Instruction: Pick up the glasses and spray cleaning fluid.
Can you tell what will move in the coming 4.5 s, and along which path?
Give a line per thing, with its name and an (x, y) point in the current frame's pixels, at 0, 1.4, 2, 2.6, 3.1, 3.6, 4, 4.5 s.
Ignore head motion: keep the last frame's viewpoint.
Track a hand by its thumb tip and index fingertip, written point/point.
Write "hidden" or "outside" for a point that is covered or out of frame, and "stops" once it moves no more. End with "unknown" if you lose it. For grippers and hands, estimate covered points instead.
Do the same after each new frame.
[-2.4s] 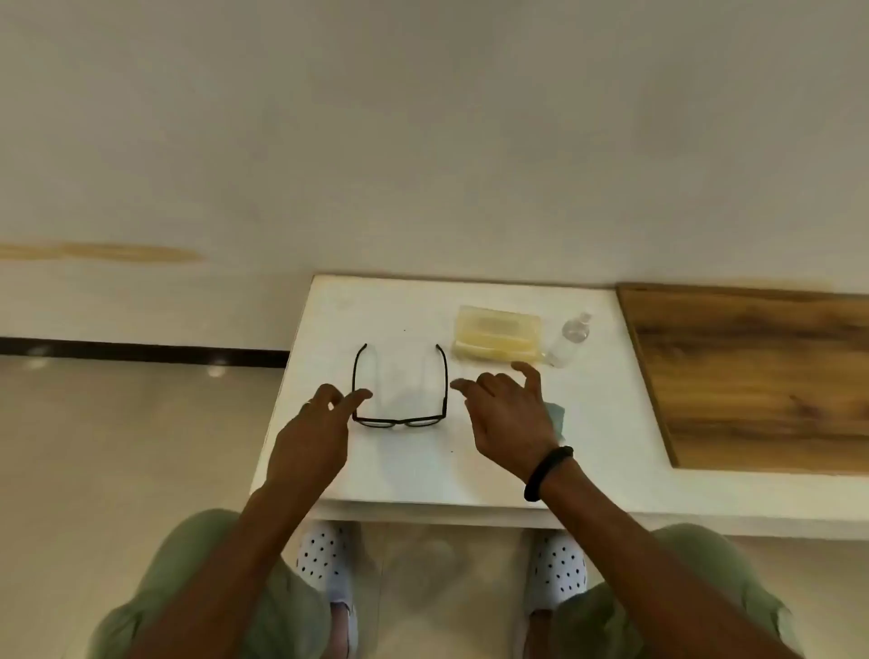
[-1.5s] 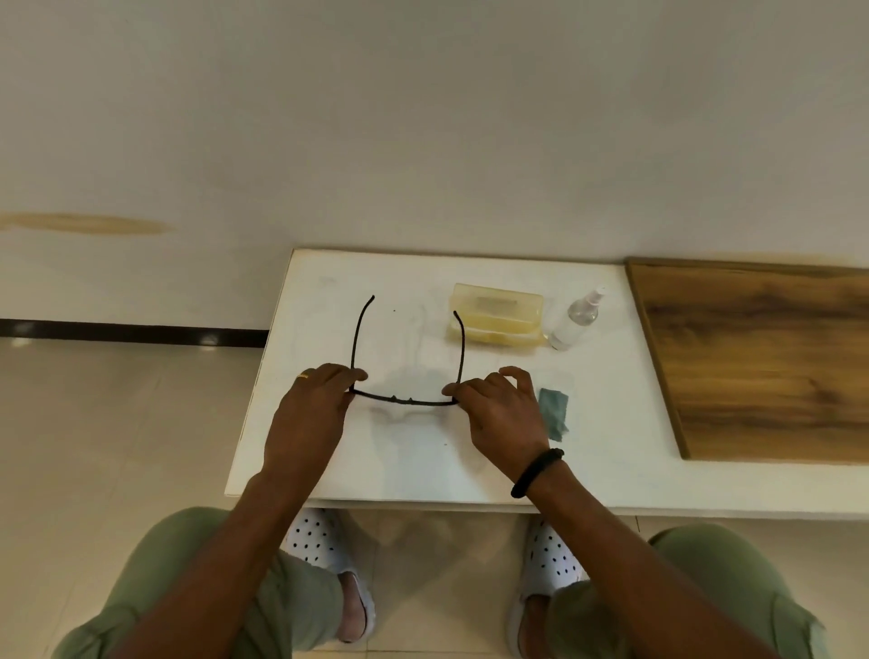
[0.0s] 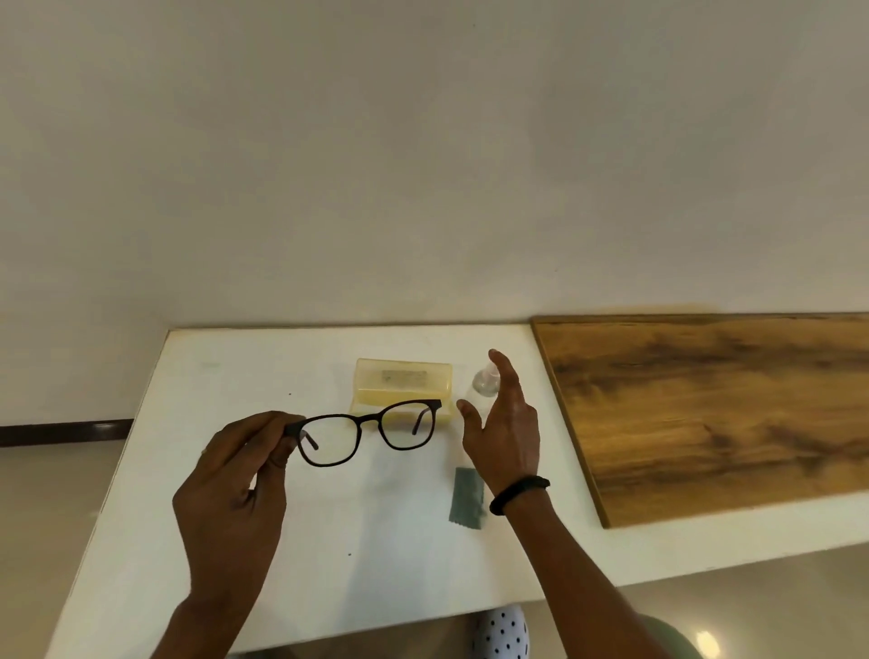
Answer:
black-framed glasses: (369, 420) (376, 432) (364, 424) (351, 418) (362, 450) (372, 466) (379, 459) (425, 438)
small clear spray bottle: (485, 385) (362, 519) (375, 517) (404, 493) (463, 453) (423, 473) (429, 468) (476, 484)
left hand: (282, 439)/(286, 423) (294, 446)/(297, 424) (281, 441)/(283, 417) (267, 442)/(269, 414) (311, 457)/(318, 435) (321, 468)/(327, 438) (341, 462)/(334, 422) (364, 466)/(371, 455)
right hand: (457, 405)/(492, 351) (309, 534)/(321, 464) (314, 529)/(336, 460) (353, 497)/(379, 439) (427, 440)/(439, 445) (392, 467)/(394, 467) (398, 460)/(405, 464) (434, 443)/(432, 439)

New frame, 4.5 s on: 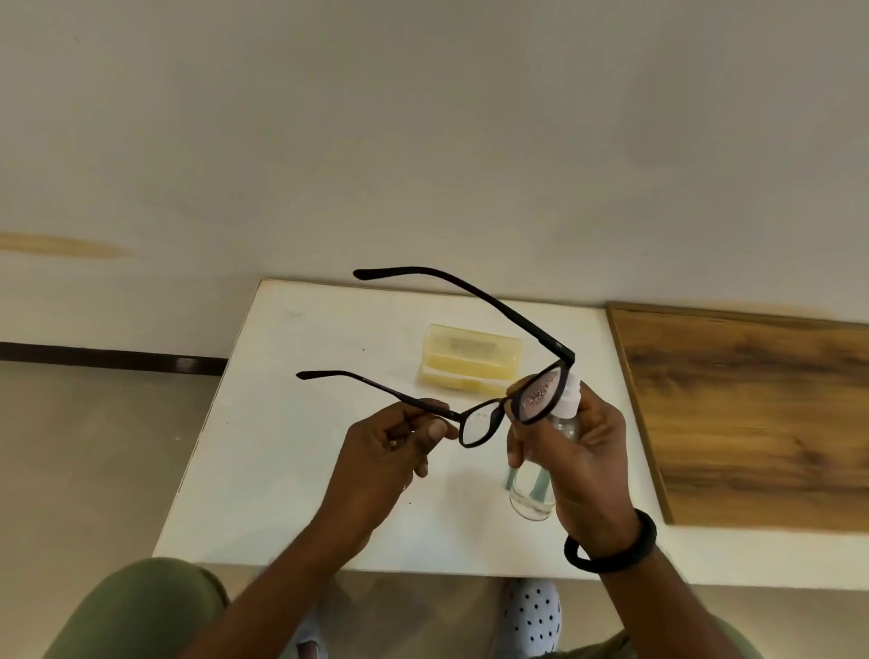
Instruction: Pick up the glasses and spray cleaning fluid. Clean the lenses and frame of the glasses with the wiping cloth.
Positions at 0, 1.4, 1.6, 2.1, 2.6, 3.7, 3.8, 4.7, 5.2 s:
black-framed glasses: (508, 399) (469, 390) (469, 390) (437, 368) (439, 371) (442, 380) (444, 379) (454, 381) (451, 382)
small clear spray bottle: (545, 455) (435, 458) (435, 455) (447, 450) (466, 438) (598, 398) stops
blue-green wiping cloth: (528, 480) (528, 480) (528, 480) (528, 480) (528, 480) (528, 480) (528, 480) (528, 480) (516, 459)
left hand: (443, 420)/(448, 411) (397, 407)/(401, 383) (397, 408)/(397, 382) (373, 390)/(369, 364) (376, 394)/(371, 369) (379, 392)/(376, 374) (379, 391)/(376, 373) (387, 392)/(385, 375) (386, 393)/(384, 375)
right hand: (519, 406)/(513, 402) (406, 456)/(421, 403) (405, 453)/(420, 403) (419, 445)/(442, 393) (440, 437)/(456, 388) (578, 385)/(595, 377) (574, 388)/(592, 377) (532, 474)/(528, 447) (525, 452)/(527, 449)

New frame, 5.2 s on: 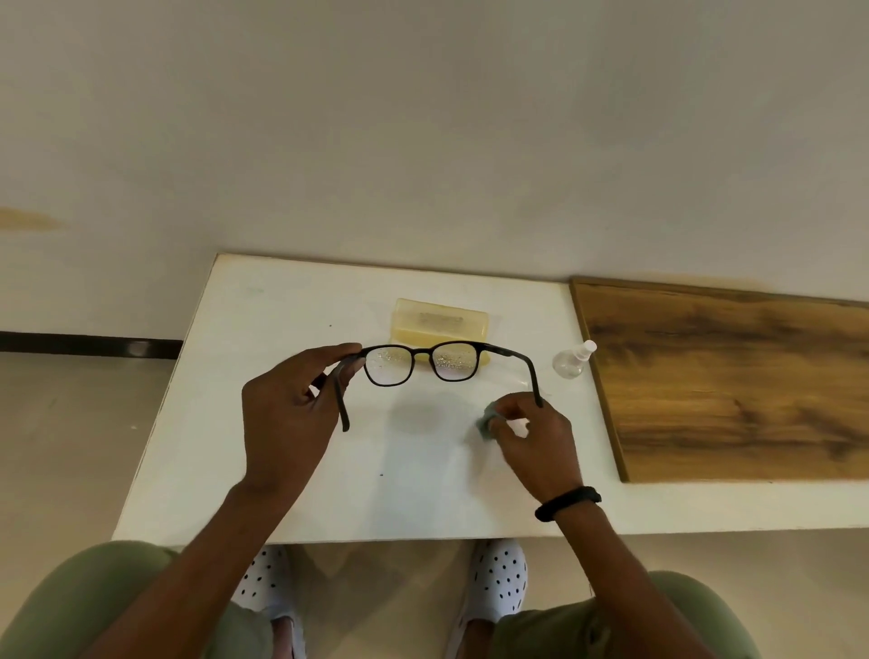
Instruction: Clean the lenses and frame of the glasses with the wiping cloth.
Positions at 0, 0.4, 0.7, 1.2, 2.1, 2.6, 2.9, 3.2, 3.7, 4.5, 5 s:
black-framed glasses: (422, 352) (429, 356) (452, 371) (453, 382) (457, 383) (449, 383) (455, 378) (456, 385) (449, 388) (439, 371) (431, 363)
blue-green wiping cloth: (487, 423) (451, 417) (426, 393) (423, 386) (430, 380) (410, 398) (434, 386) (427, 384) (422, 397) (434, 383) (475, 364)
left hand: (357, 365)/(355, 347) (366, 370)/(366, 349) (386, 387)/(393, 365) (391, 392)/(398, 372) (396, 394)/(400, 377) (384, 389)/(392, 371) (391, 389)/(395, 372) (395, 395)/(400, 378) (392, 396)/(396, 381) (379, 389)/(383, 371) (371, 370)/(371, 356)
right hand: (495, 421)/(497, 418) (470, 413)/(461, 405) (437, 406)/(431, 392) (443, 393)/(439, 390) (437, 386)/(445, 397) (419, 405)/(422, 412) (443, 396)/(451, 402) (434, 391)/(443, 401) (416, 414)/(425, 407) (429, 395)/(438, 392) (472, 372)/(478, 364)

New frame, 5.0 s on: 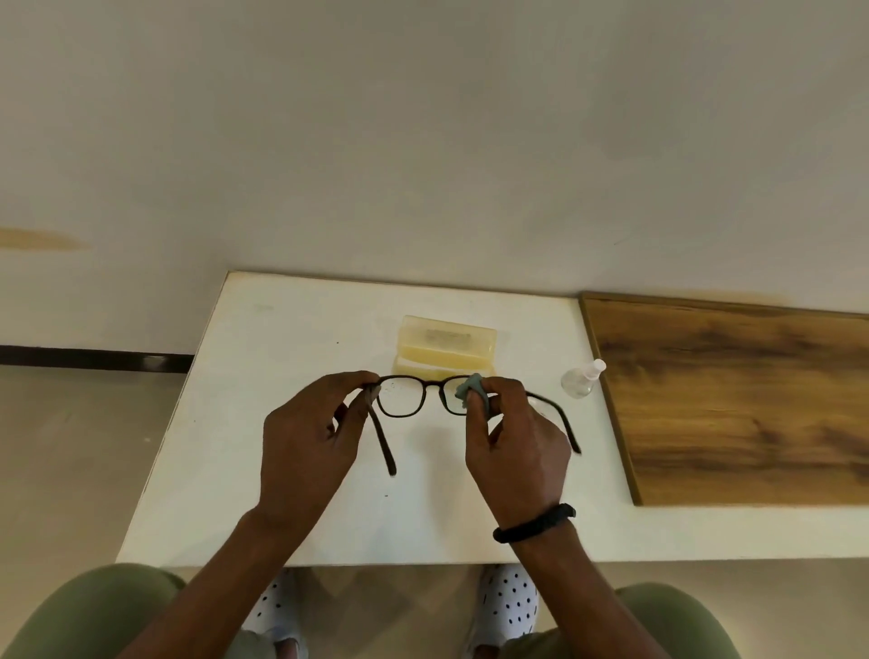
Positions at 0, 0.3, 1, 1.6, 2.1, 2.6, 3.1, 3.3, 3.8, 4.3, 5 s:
black-framed glasses: (433, 385) (441, 383) (439, 381) (439, 385) (444, 386) (451, 396) (451, 404) (447, 400) (464, 402) (434, 378) (423, 377)
blue-green wiping cloth: (472, 391) (467, 385) (477, 400) (458, 399) (477, 393) (475, 400) (461, 402) (464, 401) (421, 416) (427, 421) (442, 413)
left hand: (373, 392)/(372, 378) (372, 396)/(374, 381) (373, 398)/(377, 382) (373, 399)/(374, 382) (384, 407)/(387, 392) (391, 418)/(393, 400) (394, 421)/(395, 399) (392, 420)/(394, 400) (411, 422)/(413, 402) (414, 433)/(406, 425) (424, 429)/(414, 428)
right hand: (475, 393)/(481, 385) (473, 389)/(469, 373) (484, 401)/(483, 389) (470, 398)/(457, 392) (482, 395)/(478, 385) (475, 404)/(471, 397) (462, 406)/(454, 400) (460, 403)/(457, 395) (429, 430)/(422, 406) (420, 422)/(415, 412) (429, 419)/(433, 407)

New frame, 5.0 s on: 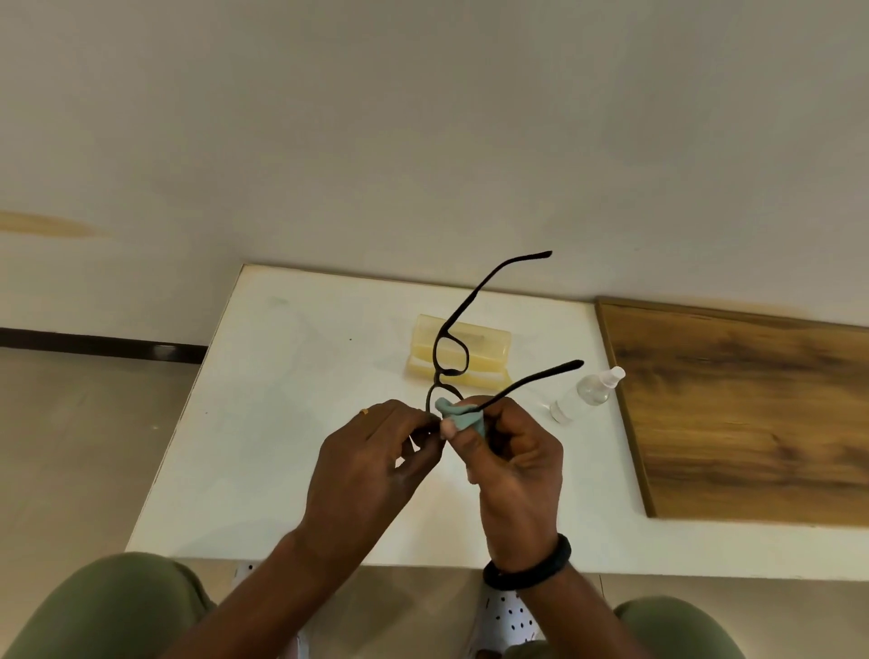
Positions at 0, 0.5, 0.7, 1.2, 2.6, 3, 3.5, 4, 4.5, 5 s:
black-framed glasses: (441, 378) (424, 365) (423, 365) (412, 364) (422, 463) (425, 491) (423, 355) (417, 263) (439, 274) (446, 271)
blue-green wiping cloth: (462, 416) (519, 392) (545, 390) (601, 375) (483, 485) (519, 510) (511, 364) (445, 293) (473, 293) (548, 256)
left hand: (441, 431)/(430, 429) (417, 419)/(413, 414) (419, 419)/(413, 416) (405, 412)/(399, 406) (366, 401)/(357, 371) (367, 413)/(389, 419) (365, 326)/(368, 316) (409, 294)/(404, 261) (450, 323)/(440, 315) (438, 321)/(440, 300)
right hand: (448, 421)/(452, 409) (514, 410)/(509, 401) (548, 409)/(546, 404) (603, 384)/(604, 396) (474, 501)/(463, 489) (512, 531)/(495, 511) (503, 371)/(501, 369) (463, 309)/(447, 272) (459, 302)/(449, 291) (531, 258)/(524, 253)

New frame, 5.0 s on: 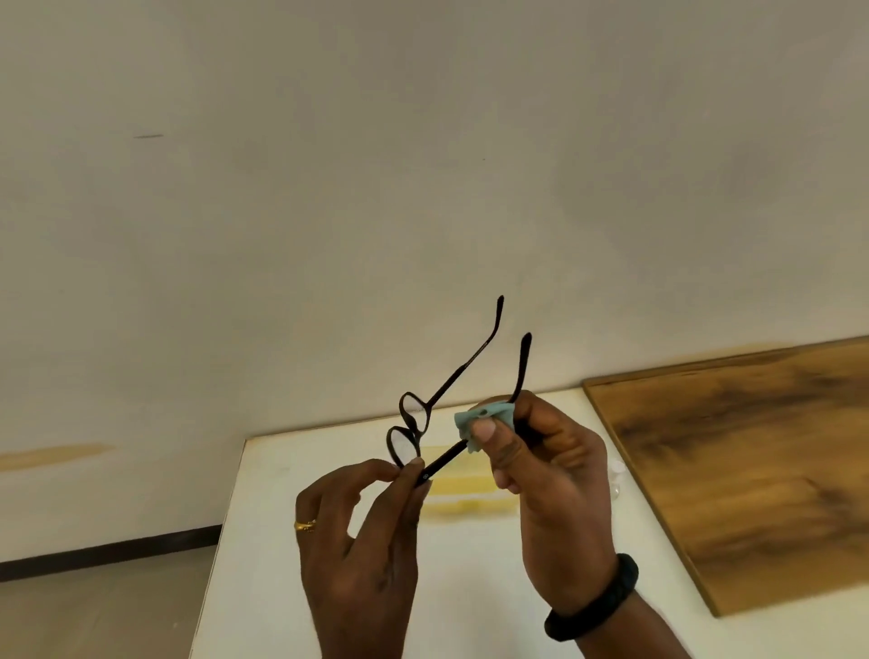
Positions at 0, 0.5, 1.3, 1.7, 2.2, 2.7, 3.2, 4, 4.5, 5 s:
black-framed glasses: (414, 433) (419, 443) (416, 467) (403, 473) (427, 474) (478, 462) (473, 466) (449, 442) stops
blue-green wiping cloth: (485, 421) (534, 402) (522, 386) (421, 477) (435, 476) (495, 465) (484, 464) (433, 450) (402, 467) (403, 487)
left hand: (418, 483)/(414, 463) (403, 478)/(400, 458) (362, 450)/(360, 453) (342, 455)/(341, 460) (356, 452)/(366, 467) (379, 468)/(403, 446) (385, 478)/(390, 456) (371, 477)/(374, 451) (370, 480)/(371, 458) (371, 479)/(367, 450)
right hand: (471, 427)/(465, 422) (522, 401)/(522, 402) (521, 404)/(516, 378) (425, 485)/(409, 459) (453, 466)/(438, 462) (484, 467)/(475, 461) (475, 461)/(463, 447) (455, 464)/(434, 443) (438, 488)/(403, 456) (436, 503)/(404, 485)

